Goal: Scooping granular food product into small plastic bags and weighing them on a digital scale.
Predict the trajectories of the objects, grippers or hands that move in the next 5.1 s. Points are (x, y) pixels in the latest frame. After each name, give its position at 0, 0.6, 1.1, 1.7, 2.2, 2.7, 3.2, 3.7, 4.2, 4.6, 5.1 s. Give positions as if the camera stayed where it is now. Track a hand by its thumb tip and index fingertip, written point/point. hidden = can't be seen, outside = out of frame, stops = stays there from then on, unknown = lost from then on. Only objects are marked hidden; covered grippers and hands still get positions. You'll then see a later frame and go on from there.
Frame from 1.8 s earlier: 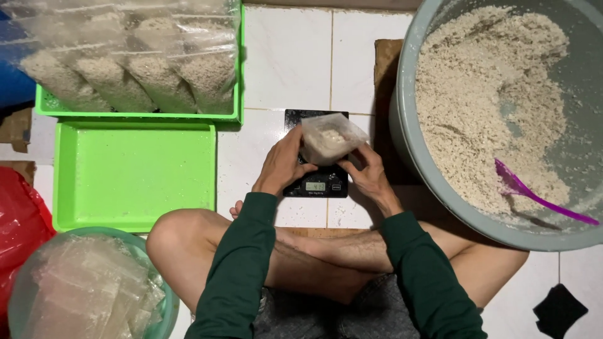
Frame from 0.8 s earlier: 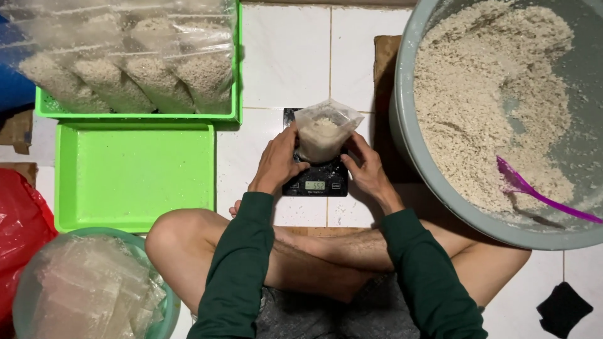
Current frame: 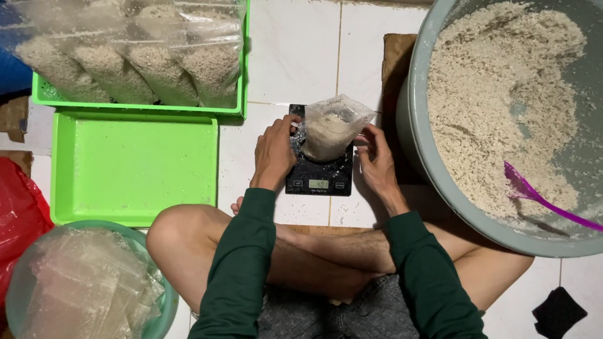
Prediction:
clear plastic zip bag of grains: (333, 131) (331, 129) (365, 139) (583, 174) (509, 140) (518, 131) (521, 132) (516, 125) (518, 125) (509, 126) (508, 125)
purple plastic scoop: (532, 194) (532, 194) (532, 194) (532, 194) (502, 166) (546, 150) (509, 167) (518, 166) outside (584, 104) (559, 105)
left hand: (285, 153)/(296, 120) (289, 117)/(283, 96) (337, 135)/(341, 130) (561, 136)/(571, 134) (484, 122)/(490, 116) (498, 114)/(495, 111) (498, 115)/(499, 112) (493, 117)/(492, 97) (516, 166)/(503, 91) (489, 164)/(500, 92) (490, 163)/(501, 91)
right hand: (362, 151)/(363, 124) (365, 136)/(365, 119) (400, 143)/(398, 140) outside (556, 200)/(572, 197) outside (571, 195)/(560, 203) (580, 199)/(564, 203) outside outside outside

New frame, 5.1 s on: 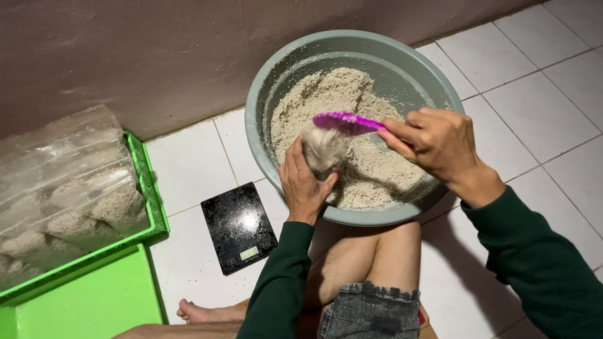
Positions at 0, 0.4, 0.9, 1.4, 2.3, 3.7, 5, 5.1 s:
clear plastic zip bag of grains: (323, 150) (323, 147) (324, 147) (324, 148) (322, 149) (311, 152) (225, 211) (225, 207)
purple plastic scoop: (356, 123) (376, 105) (383, 164) (393, 116) (387, 125) hidden (387, 179) (387, 179)
left hand: (335, 174)/(300, 136) (341, 170)/(298, 137) (340, 173)/(299, 136) (340, 174)/(299, 138) (341, 168)/(297, 137) (288, 138)/(284, 140) (210, 224)/(205, 216) (219, 229)/(206, 208)
right hand: (387, 129)/(389, 125) (412, 113)/(420, 129) (400, 165)/(402, 171) (421, 123)/(439, 153) (413, 137)/(415, 143) (342, 137)/(344, 138) (250, 200)/(248, 198) (250, 199)/(247, 191)

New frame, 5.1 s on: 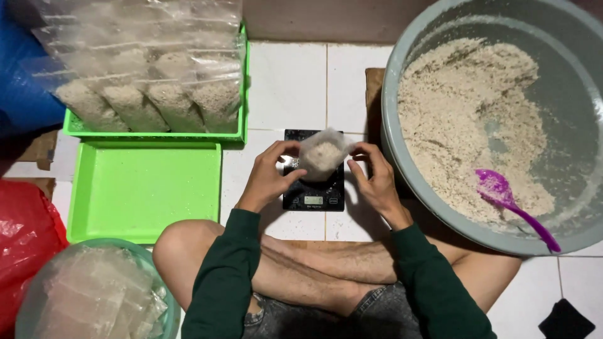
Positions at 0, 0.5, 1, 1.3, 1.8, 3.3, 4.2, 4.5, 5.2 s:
clear plastic zip bag of grains: (322, 155) (326, 158) (328, 157) (328, 158) (328, 157) (343, 165) (463, 155) (464, 153) (471, 157)
purple plastic scoop: (508, 201) (508, 201) (508, 201) (508, 201) (508, 201) (508, 201) (507, 185) (502, 177) (572, 176)
left hand: (305, 174)/(303, 148) (288, 177)/(296, 148) (287, 173)/(293, 153) (287, 176)/(293, 156) (289, 179)/(293, 145) (317, 158)/(317, 156) (450, 125)/(451, 122) (452, 124)/(449, 124) (462, 127)/(455, 128)
right hand: (351, 159)/(353, 148) (352, 167)/(350, 149) (353, 165)/(348, 158) (351, 164)/(348, 159) (351, 165)/(346, 154) (373, 172)/(373, 173) (527, 200)/(531, 198) (540, 196)/(536, 199) outside

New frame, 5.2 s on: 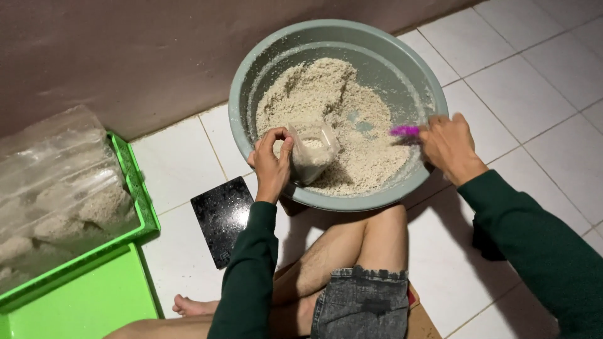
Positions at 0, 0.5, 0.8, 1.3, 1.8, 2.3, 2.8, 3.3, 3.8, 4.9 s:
purple plastic scoop: (407, 131) (343, 117) (336, 129) (341, 138) (348, 130) (394, 85) (383, 130) (336, 137) (338, 139) (411, 81)
left hand: (292, 137)/(291, 139) (295, 143)/(292, 139) (296, 145)/(294, 136) (313, 165)/(296, 138) stops
right hand: (428, 133)/(426, 131) (382, 122)/(378, 116) (360, 140)/(360, 139) (362, 131)/(362, 128) (383, 124)/(377, 119) (432, 105)/(425, 93) (411, 145)/(407, 141) (359, 149)/(361, 143) (360, 134)/(358, 129) (443, 100)/(439, 93)

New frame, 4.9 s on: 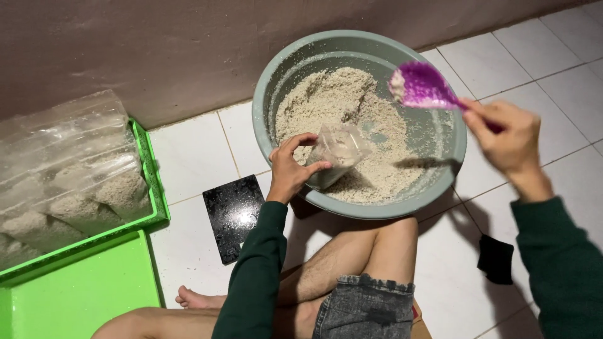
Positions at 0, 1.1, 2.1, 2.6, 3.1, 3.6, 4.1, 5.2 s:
clear plastic zip bag of grains: (336, 154) (324, 155) (224, 210) (225, 198) (242, 193) (248, 197) (249, 196) (229, 194)
purple plastic scoop: (434, 91) (370, 146) stops
left hand: (330, 169)/(317, 137) (304, 140)/(303, 139) (202, 212)/(202, 210) (209, 208)/(206, 201) (221, 222)/(220, 200) (210, 224)/(212, 210) (206, 223)/(211, 207) (233, 209)/(219, 183)
right hand: (468, 112)/(464, 105) (350, 151)/(352, 149) (242, 196)/(242, 196) (250, 195)/(248, 187) (261, 211)/(256, 192) (270, 202)/(263, 195) (270, 201)/(261, 194) (236, 210)/(231, 169)

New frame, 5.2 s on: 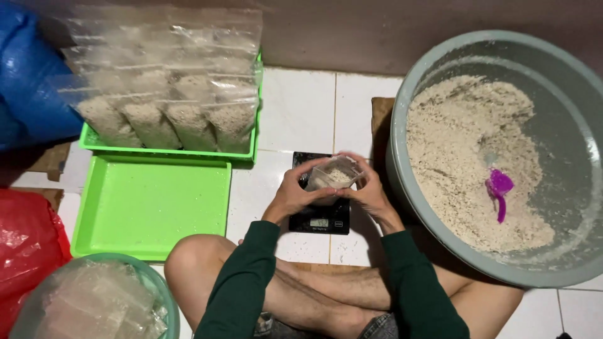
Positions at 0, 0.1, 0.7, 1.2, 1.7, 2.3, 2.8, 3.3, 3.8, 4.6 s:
clear plastic zip bag of grains: (333, 179) (332, 178) (323, 190) (322, 185) (320, 188) (325, 191) (327, 193) (329, 191) (333, 191) (329, 198)
left hand: (334, 197)/(329, 163) (334, 194)/(327, 163) (324, 185)/(321, 176) (312, 176)/(308, 168) (312, 176)/(310, 174) (325, 184)/(322, 179) (326, 183)/(325, 181) (326, 183)/(324, 180) (326, 182)/(324, 179) (323, 185)/(321, 185)
right hand: (332, 198)/(342, 152) (332, 194)/(340, 157) (327, 183)/(331, 176) (332, 175)/(336, 173) (323, 179)/(329, 175) (330, 184)/(337, 179) (335, 187)/(341, 185) (343, 185)/(348, 186) (355, 185)/(356, 184) (338, 193)/(343, 191)

